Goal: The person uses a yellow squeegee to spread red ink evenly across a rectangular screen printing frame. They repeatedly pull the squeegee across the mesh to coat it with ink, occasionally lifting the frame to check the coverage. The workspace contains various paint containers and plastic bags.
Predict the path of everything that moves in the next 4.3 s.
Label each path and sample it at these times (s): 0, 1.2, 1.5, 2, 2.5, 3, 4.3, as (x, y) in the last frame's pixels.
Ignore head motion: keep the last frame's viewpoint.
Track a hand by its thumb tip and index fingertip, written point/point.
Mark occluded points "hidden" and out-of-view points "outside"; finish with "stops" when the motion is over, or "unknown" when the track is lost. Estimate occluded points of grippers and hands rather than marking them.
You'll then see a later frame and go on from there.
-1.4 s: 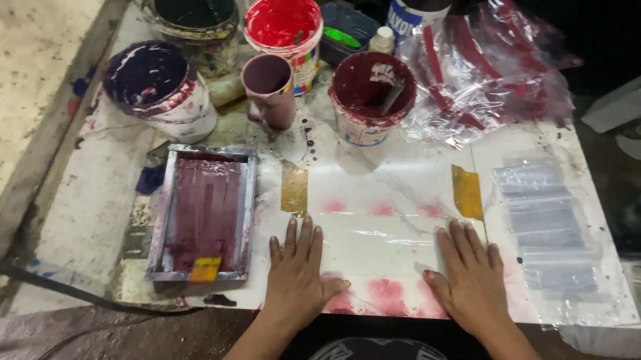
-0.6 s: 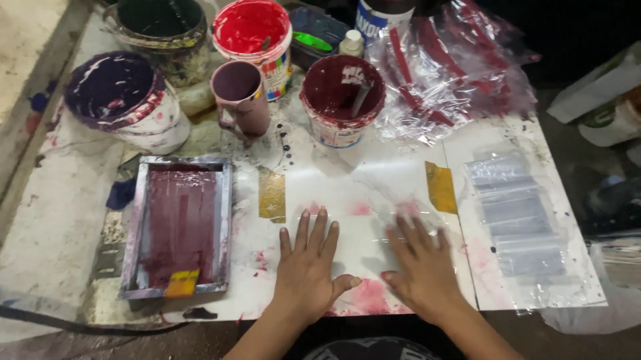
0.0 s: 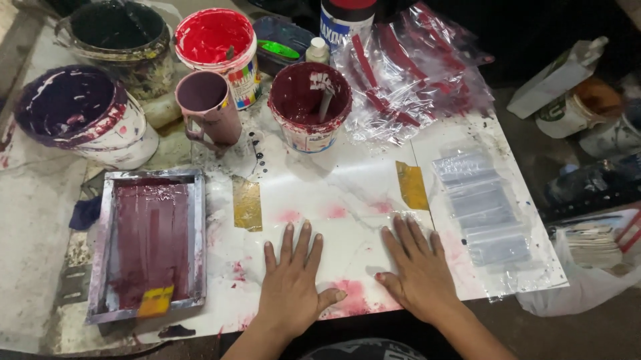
left hand: (347, 290)/(319, 235) (335, 286)/(305, 234) (305, 273)/(269, 227) (304, 271)/(261, 227) (296, 265)/(255, 224) (292, 274)/(262, 241) (116, 240)/(100, 255)
right hand: (376, 274)/(386, 230) (377, 253)/(389, 210) (378, 254)/(388, 211) (381, 249)/(399, 208) (390, 247)/(409, 207) (398, 244)/(411, 214) (241, 279)/(237, 251)

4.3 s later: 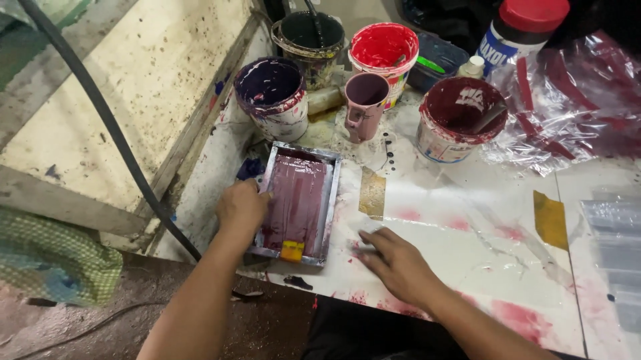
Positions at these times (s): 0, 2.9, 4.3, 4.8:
metal screen printing frame with red ink: (295, 203) (491, 270) (499, 275) (499, 275)
left hand: (271, 195)/(257, 203) (459, 258)/(445, 261) (470, 264)/(458, 265) (471, 263)/(458, 264)
right hand: (364, 255)/(361, 231) outside outside/(578, 330) outside/(577, 329)

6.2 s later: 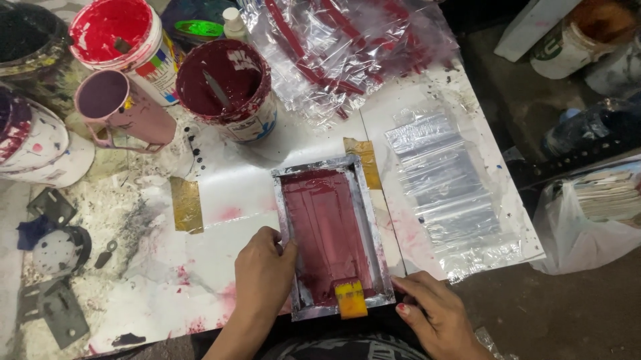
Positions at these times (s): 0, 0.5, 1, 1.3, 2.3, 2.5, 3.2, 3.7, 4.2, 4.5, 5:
left hand: (290, 242)/(281, 244) (293, 240)/(282, 241) (292, 240)/(283, 240) (292, 239)/(282, 239) (292, 238)/(283, 242) (291, 240)/(283, 243) (292, 237)/(283, 239) (293, 237)/(284, 242) (296, 236)/(278, 233) (293, 238)/(270, 219) (320, 284)/(291, 231)
right hand: (401, 305)/(394, 276) (401, 303)/(394, 275) (400, 302)/(394, 274) (400, 303)/(395, 274) (399, 301)/(395, 271) (400, 302)/(395, 271) (400, 301)/(394, 271) (398, 300)/(394, 272) (397, 300)/(393, 272) (399, 300)/(399, 272) (338, 299)/(336, 293)

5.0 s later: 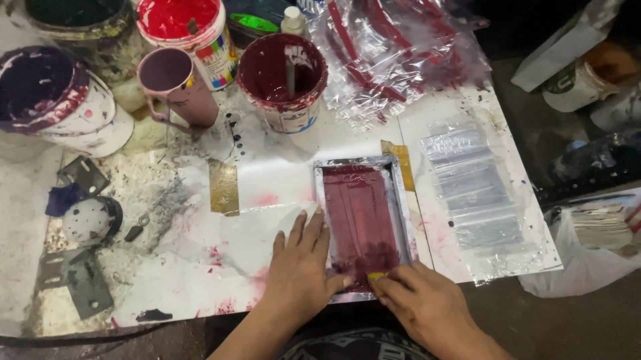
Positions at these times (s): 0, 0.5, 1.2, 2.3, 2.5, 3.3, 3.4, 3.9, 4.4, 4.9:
yellow squeegee: (379, 282) (373, 216) (340, 190) (340, 190) (356, 248) (365, 213) (370, 250) (366, 222) (349, 241) (358, 177)
left hand: (354, 275)/(327, 222) (356, 302)/(328, 226) stops
right hand: (377, 288)/(377, 282) (382, 213)/(381, 212) (351, 196)/(337, 186) (342, 193)/(341, 188) (373, 257)/(354, 244) (377, 228)/(362, 208) (384, 260)/(369, 247) (372, 218)/(367, 214) (363, 244)/(349, 239) (367, 175)/(364, 167)

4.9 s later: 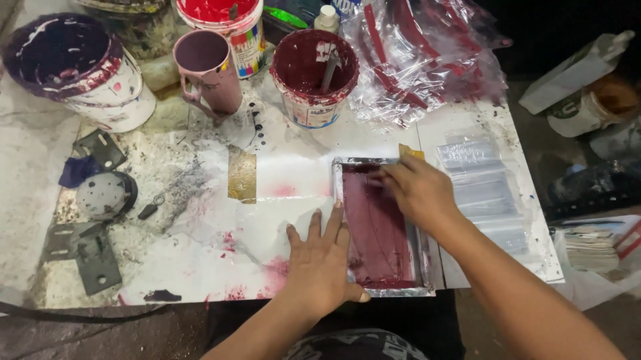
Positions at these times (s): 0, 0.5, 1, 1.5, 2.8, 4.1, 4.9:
yellow squeegee: (377, 179) (381, 270) (389, 207) (382, 181) (379, 176) (390, 199) (382, 284)
right hand: (387, 177)/(384, 170) (390, 269)/(379, 265) (397, 202)/(401, 200) (382, 178)/(385, 170) (390, 176)/(383, 162) (396, 199)/(394, 195) (400, 289)/(379, 281)

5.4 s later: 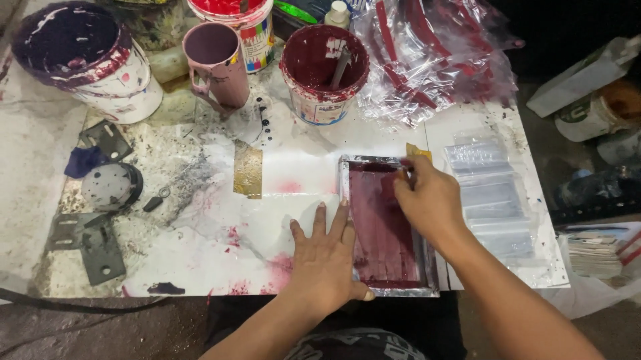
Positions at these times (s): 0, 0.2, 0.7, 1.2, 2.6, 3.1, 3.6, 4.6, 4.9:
yellow squeegee: (395, 184) (388, 180) (385, 177) (378, 204) (401, 272) (379, 180) (391, 282) (399, 288) (399, 288)
left hand: (374, 300)/(350, 226) (374, 300)/(349, 222) (373, 299)/(349, 224) (373, 299)/(350, 223) (373, 299)/(351, 224) (373, 298)/(349, 222) (373, 299)/(349, 226) (353, 220)/(337, 218) (360, 225)/(339, 222)
right hand: (400, 179)/(403, 162) (390, 177)/(393, 173) (388, 179)/(389, 156) (391, 215)/(375, 199) (404, 276)/(401, 273) (387, 186)/(380, 179) (390, 291)/(387, 283) (440, 224)/(442, 234) (441, 229)/(441, 235)

